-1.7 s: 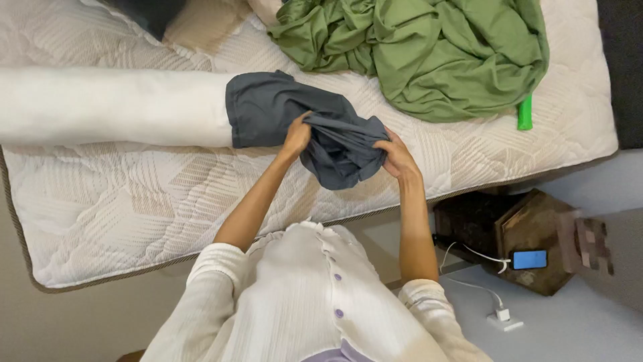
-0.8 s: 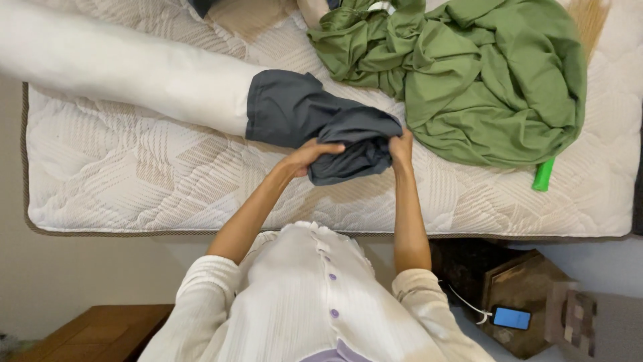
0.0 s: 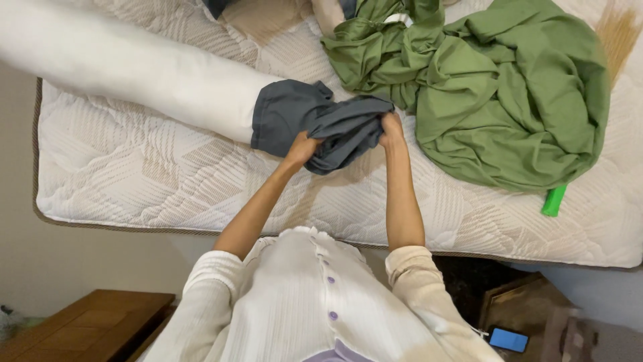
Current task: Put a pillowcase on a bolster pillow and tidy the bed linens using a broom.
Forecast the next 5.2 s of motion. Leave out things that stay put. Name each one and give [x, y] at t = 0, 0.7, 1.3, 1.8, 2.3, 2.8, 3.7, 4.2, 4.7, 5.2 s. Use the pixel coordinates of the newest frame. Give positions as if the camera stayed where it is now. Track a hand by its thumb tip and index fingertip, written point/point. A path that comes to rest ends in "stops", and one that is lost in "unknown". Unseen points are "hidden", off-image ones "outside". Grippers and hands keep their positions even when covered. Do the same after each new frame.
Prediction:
white bolster pillow: [156, 76] [156, 76] [156, 76] [156, 76] [162, 72] [152, 76] [156, 82] [165, 93] [175, 87] [165, 86]
dark gray pillowcase: [320, 123] [310, 123] [302, 121] [310, 115] [308, 111] [307, 117] [281, 118] [302, 124] [307, 118] [298, 119]
left hand: [323, 136]/[323, 137] [321, 129]/[316, 127] [321, 107]/[318, 101] [302, 117]/[263, 89] [298, 108]/[284, 84] [299, 123]/[258, 93] [210, 58]/[202, 58] [277, 145]/[239, 137] [282, 150]/[279, 145] [270, 138]/[267, 138]
right hand: [378, 108]/[373, 103] [360, 114]/[379, 90] [328, 145]/[334, 115] [321, 143]/[319, 126] [325, 127]/[326, 117] [305, 122]/[309, 109] [313, 131]/[318, 119] [352, 131]/[355, 119] [354, 135]/[354, 120] [330, 124]/[332, 114]

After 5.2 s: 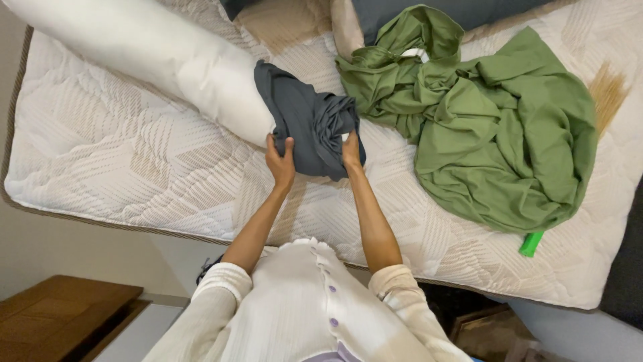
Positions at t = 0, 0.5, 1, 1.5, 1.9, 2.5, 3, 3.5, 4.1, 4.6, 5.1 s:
white bolster pillow: [191, 66] [215, 50] [249, 56] [254, 52] [263, 53] [264, 57] [273, 65] [297, 85] [310, 73] [309, 94] [299, 81]
dark gray pillowcase: [313, 123] [284, 109] [320, 133] [376, 121] [372, 126] [375, 134] [362, 129] [360, 123] [389, 132] [356, 128] [362, 124]
left hand: [288, 137]/[282, 136] [218, 81]/[217, 92] [243, 81]/[235, 91] [345, 110]/[322, 88] [397, 69]/[362, 51] [377, 87]/[362, 81] [335, 40]/[325, 40] [275, 0]/[262, 3] [345, 111]/[319, 102] [261, 13]/[251, 27] [298, 89]/[269, 79]
right hand: [341, 132]/[344, 123] [323, 143]/[323, 132] [366, 174]/[369, 167] [398, 169]/[402, 155] [402, 147]/[406, 138] [397, 148]/[402, 140] [420, 140]/[416, 135] [435, 133]/[422, 128] [435, 150]/[419, 143] [433, 189]/[436, 171] [441, 169]/[433, 160]

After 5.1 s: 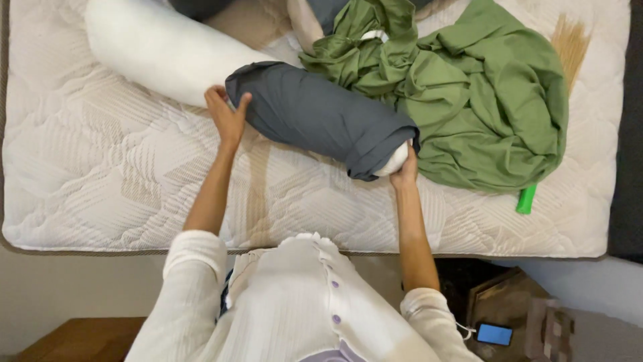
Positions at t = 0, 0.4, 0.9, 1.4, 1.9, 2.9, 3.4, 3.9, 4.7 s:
white bolster pillow: [246, 85] [246, 82] [248, 80] [251, 86] [244, 109] [241, 105] [244, 89] [219, 97] [254, 102]
dark gray pillowcase: [321, 116] [324, 111] [324, 103] [306, 109] [287, 126] [308, 128] [309, 115] [254, 122] [299, 125]
left hand: [251, 94]/[222, 90] [265, 125]/[263, 121] [282, 111]/[287, 119] [221, 80]/[227, 101] [184, 65]/[178, 87] [244, 129]/[222, 114] [257, 124]/[256, 120] [149, 60]/[147, 63] [274, 147]/[241, 153]
right hand: [408, 144]/[400, 138] [378, 169]/[415, 140] [387, 146]/[412, 122] [410, 126]/[406, 132] [412, 134]/[412, 142] [401, 166]/[409, 157] [385, 159]/[391, 145] [354, 186]/[355, 182] [397, 153]/[401, 160]

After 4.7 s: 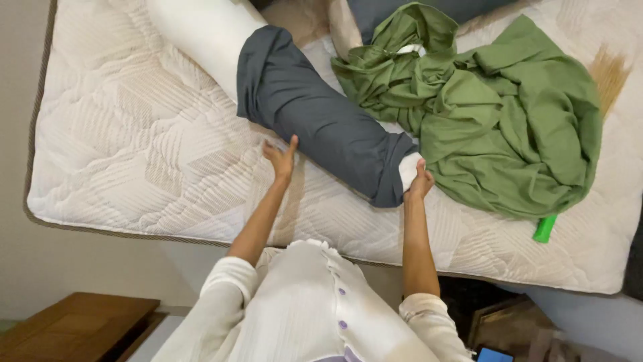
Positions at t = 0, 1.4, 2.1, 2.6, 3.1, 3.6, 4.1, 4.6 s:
white bolster pillow: [281, 90] [280, 90] [268, 79] [269, 72] [266, 80] [268, 97] [273, 90] [269, 103]
dark gray pillowcase: [323, 119] [302, 114] [305, 106] [304, 103] [299, 106] [289, 112] [295, 107] [277, 104]
left hand: [297, 138]/[262, 140] [250, 78]/[249, 79] [331, 152]/[322, 146] [328, 150]/[321, 151] [310, 132]/[310, 135] [265, 67]/[257, 73] [312, 158]/[300, 150] [243, 117]/[230, 105]
right hand: [420, 157]/[422, 165] [389, 180]/[385, 186] [379, 169]/[381, 176] [370, 187]/[396, 165] [373, 174]/[377, 165] [354, 198]/[359, 186] [390, 153]/[389, 150] [358, 205]/[354, 191]

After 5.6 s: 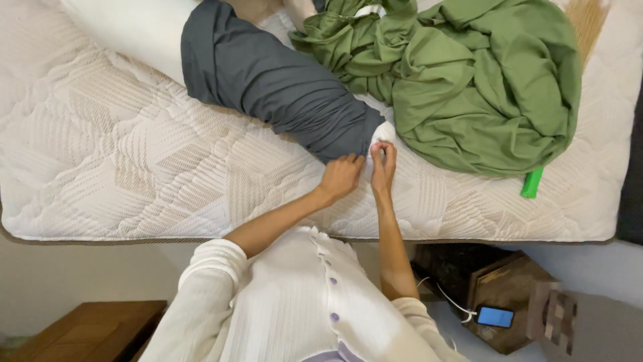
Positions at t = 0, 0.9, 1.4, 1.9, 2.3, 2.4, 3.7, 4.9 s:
white bolster pillow: [231, 62] [225, 82] [197, 125] [203, 130] [202, 125] [200, 127] [227, 105] [233, 128]
dark gray pillowcase: [279, 85] [277, 108] [245, 143] [256, 148] [253, 145] [252, 150] [295, 119] [291, 140]
left hand: [357, 169]/[358, 163] [310, 133]/[288, 114] [293, 131]/[271, 112] [275, 124]/[272, 125] [273, 121]/[266, 124] [260, 114]/[255, 117] [295, 83]/[270, 70] [213, 70]/[210, 85]
right hand: [373, 146]/[375, 146] [386, 162]/[386, 166] [338, 165]/[348, 161] [360, 172]/[364, 178] [347, 168]/[361, 165] [355, 163]/[362, 165] [396, 103]/[398, 112] [413, 135]/[405, 155]

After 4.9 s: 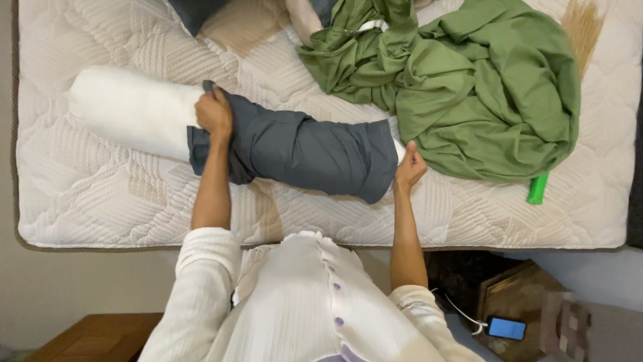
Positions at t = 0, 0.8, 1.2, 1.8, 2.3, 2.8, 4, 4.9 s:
white bolster pillow: [236, 139] [266, 128] [272, 130] [290, 150] [286, 156] [289, 139] [305, 138] [285, 147]
dark gray pillowcase: [293, 149] [316, 135] [321, 137] [298, 154] [300, 157] [307, 142] [318, 140] [294, 147]
left hand: [216, 84]/[214, 99] [206, 79]/[195, 81] [246, 150]/[237, 148] [137, 114]/[142, 125] [225, 173]/[193, 169] [188, 138]/[192, 134] [215, 150]/[223, 147] [148, 161]/[162, 172]
right hand: [413, 141]/[406, 161] [435, 135]/[434, 143] [424, 161]/[426, 163] [472, 165]/[473, 176] [429, 177]/[442, 173] [447, 163]/[448, 161] [456, 159]/[464, 167] [434, 146]/[443, 137]

